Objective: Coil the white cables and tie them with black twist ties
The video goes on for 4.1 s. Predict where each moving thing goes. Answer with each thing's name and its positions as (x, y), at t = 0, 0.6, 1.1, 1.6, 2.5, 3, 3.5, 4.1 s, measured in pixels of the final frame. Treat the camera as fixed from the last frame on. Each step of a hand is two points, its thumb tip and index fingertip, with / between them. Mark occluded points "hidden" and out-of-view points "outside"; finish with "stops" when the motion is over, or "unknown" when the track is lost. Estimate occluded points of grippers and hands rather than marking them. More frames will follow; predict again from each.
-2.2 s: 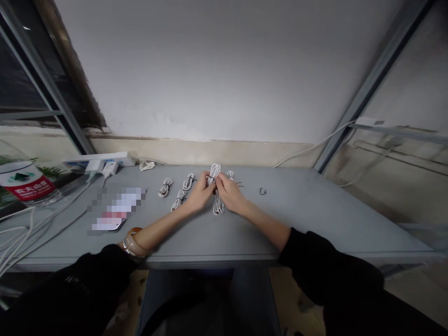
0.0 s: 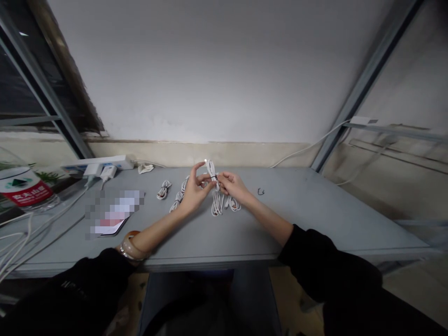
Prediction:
coiled white cable: (213, 175) (211, 184) (212, 184) (204, 199) (202, 205) (200, 211) stops
coiled white cable: (217, 203) (217, 203) (217, 203) (217, 203) (217, 203) (218, 201) (224, 174) (221, 177)
left hand: (217, 182)/(210, 165) (211, 182)/(216, 190) (207, 179)/(214, 182) (209, 188)/(206, 185) (204, 187)/(204, 186) (213, 183)/(212, 180) (219, 192)/(214, 178) (213, 188)/(212, 189)
right hand: (213, 173)/(218, 182) (212, 180)/(219, 184) (213, 179)/(219, 184) (216, 180)/(220, 188) (211, 194)/(217, 194) (217, 184)/(216, 182) (232, 166)/(235, 161) (230, 170)/(234, 164)

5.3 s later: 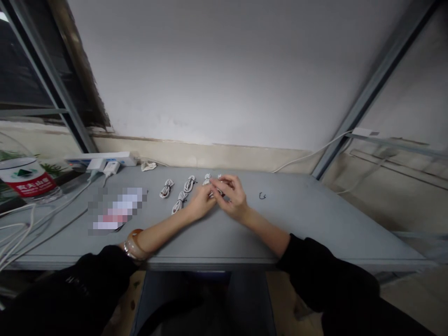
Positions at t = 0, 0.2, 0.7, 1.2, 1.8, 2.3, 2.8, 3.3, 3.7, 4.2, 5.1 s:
coiled white cable: (216, 190) (216, 193) (218, 193) (219, 183) (211, 177) (217, 180) (218, 183) (216, 181) (211, 180) (210, 177) (212, 184)
black twist tie: hidden hidden (239, 187) (241, 186) (244, 186) (222, 169) (215, 182) hidden hidden hidden (212, 185)
left hand: (220, 194)/(224, 193) (218, 197)/(219, 200) (215, 196)/(215, 196) (216, 186)/(212, 190) (214, 178)/(213, 187) (216, 184)/(215, 189) (217, 188)/(216, 187) (213, 186)/(210, 187) (213, 181)/(212, 190) (216, 177)/(213, 189) (213, 175)/(209, 193)
right hand: (214, 189)/(207, 182) (214, 187)/(210, 190) (210, 189)/(209, 190) (229, 172)/(229, 174) (243, 186)/(242, 189) (222, 175)/(223, 177) (215, 183)/(216, 184) (215, 183)/(215, 183) (217, 180)/(217, 180) (216, 179)/(219, 181) (211, 191)/(211, 189)

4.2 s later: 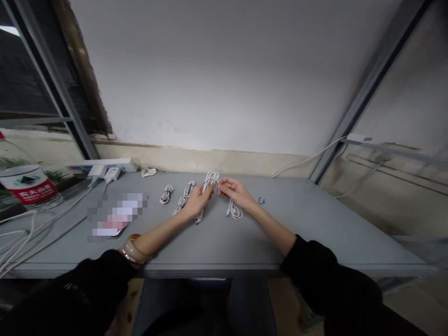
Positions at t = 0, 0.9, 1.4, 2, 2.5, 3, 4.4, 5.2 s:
coiled white cable: (209, 183) (212, 190) (215, 193) (220, 185) (220, 184) (216, 185) (212, 190) (216, 193)
left hand: (215, 183)/(212, 194) (212, 180)/(208, 198) (216, 181)/(210, 202) (214, 189)/(219, 182) (212, 189)/(220, 184) (214, 191)/(219, 185) (214, 183)/(215, 178) (217, 186)/(214, 198)
right hand: (216, 184)/(218, 186) (211, 196)/(210, 194) (212, 198)/(212, 193) (214, 189)/(216, 191) (213, 186)/(216, 192) (215, 186)/(218, 189) (210, 192)/(216, 197) (217, 187)/(221, 191)

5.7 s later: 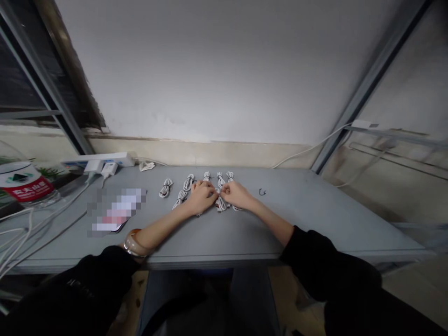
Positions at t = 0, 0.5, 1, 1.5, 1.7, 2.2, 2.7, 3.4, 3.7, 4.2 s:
coiled white cable: (234, 205) (234, 205) (239, 202) (223, 184) (219, 190) (219, 191) (200, 179) (208, 180) stops
black twist tie: (217, 187) (218, 194) (220, 200) (220, 200) (220, 200) (220, 200) (220, 200) (220, 200) hidden hidden
black twist tie: (262, 191) (262, 191) (262, 191) (262, 191) (262, 191) (262, 191) (261, 191) (228, 173) (216, 186) (216, 187)
left hand: (217, 193)/(216, 200) (220, 196)/(216, 197) (218, 186)/(216, 187) (228, 198)/(225, 177) (223, 198)/(225, 197) (221, 201)/(219, 204) (217, 177)/(211, 192) (219, 179)/(211, 189) (218, 181)/(216, 189) (218, 178)/(212, 189)
right hand: (222, 195)/(224, 197) (229, 184)/(235, 183) (233, 194)/(232, 194) (222, 178)/(221, 173) (216, 187)/(214, 184) (211, 189)/(214, 193) (255, 191)/(253, 188) (229, 176)/(227, 177) (218, 189)/(216, 190) (215, 189)/(215, 193)

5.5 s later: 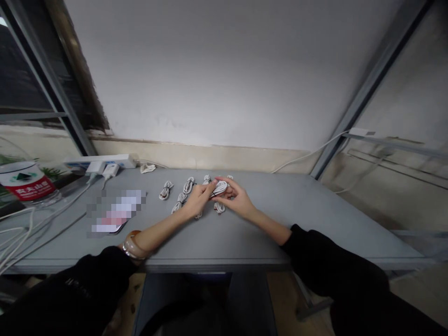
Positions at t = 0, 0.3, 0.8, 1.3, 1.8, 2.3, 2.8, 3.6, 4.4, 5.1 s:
coiled white cable: (218, 189) (220, 194) (222, 190) (225, 185) (222, 184) (219, 181) (220, 182) (217, 180) stops
left hand: (218, 180)/(209, 198) (222, 183)/(207, 202) (223, 192)/(216, 202) (220, 192)/(225, 184) (218, 191)/(222, 183) (216, 187)/(216, 182) (217, 188)/(217, 185) (215, 185)/(213, 184) (215, 186)/(214, 186) (216, 182)/(214, 185)
right hand: (212, 200)/(213, 180) (211, 206)/(211, 190) (215, 196)/(219, 194) (220, 185)/(228, 194) (220, 186)/(224, 193) (218, 187)/(221, 188) (221, 187)/(219, 186) (217, 186)/(220, 190) (220, 187)/(219, 190) (217, 192)/(217, 184)

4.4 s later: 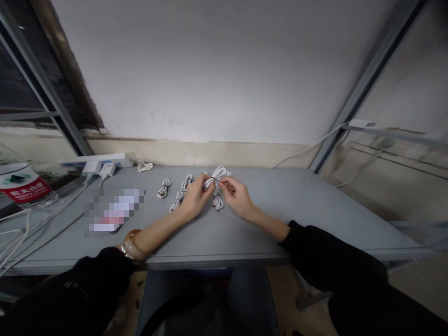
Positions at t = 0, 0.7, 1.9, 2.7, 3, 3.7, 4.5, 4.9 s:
coiled white cable: (215, 177) (213, 176) (215, 177) (220, 182) (219, 184) (220, 187) (222, 183) (219, 180)
left hand: (213, 182)/(212, 182) (214, 179)/(212, 182) (214, 180)/(218, 179) (219, 185)/(225, 187) (219, 189)/(225, 191) (219, 188)/(224, 181) (223, 193)/(218, 182) (224, 191)/(221, 183)
right hand: (218, 183)/(217, 186) (215, 189)/(216, 181) (219, 184)/(219, 190) (218, 187)/(215, 188) (219, 186)/(215, 188) (221, 183)/(215, 184) (223, 177)/(228, 175) (223, 177)/(225, 177)

